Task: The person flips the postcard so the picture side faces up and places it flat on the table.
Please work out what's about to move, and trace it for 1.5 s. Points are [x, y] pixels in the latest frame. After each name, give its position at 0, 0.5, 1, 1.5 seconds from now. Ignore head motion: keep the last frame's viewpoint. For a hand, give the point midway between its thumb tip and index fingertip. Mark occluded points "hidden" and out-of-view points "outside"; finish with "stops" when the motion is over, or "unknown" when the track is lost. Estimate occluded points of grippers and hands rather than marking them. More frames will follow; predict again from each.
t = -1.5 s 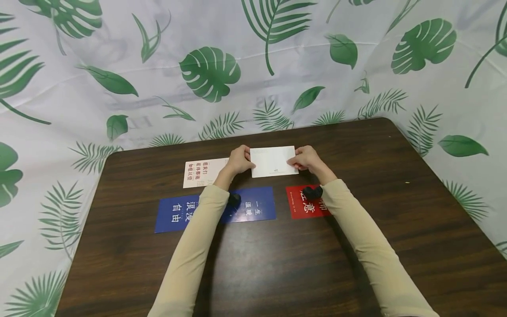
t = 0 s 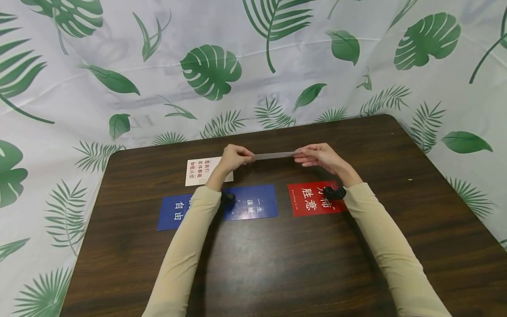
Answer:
right hand: [301, 152] [300, 156] [299, 161] [298, 161]

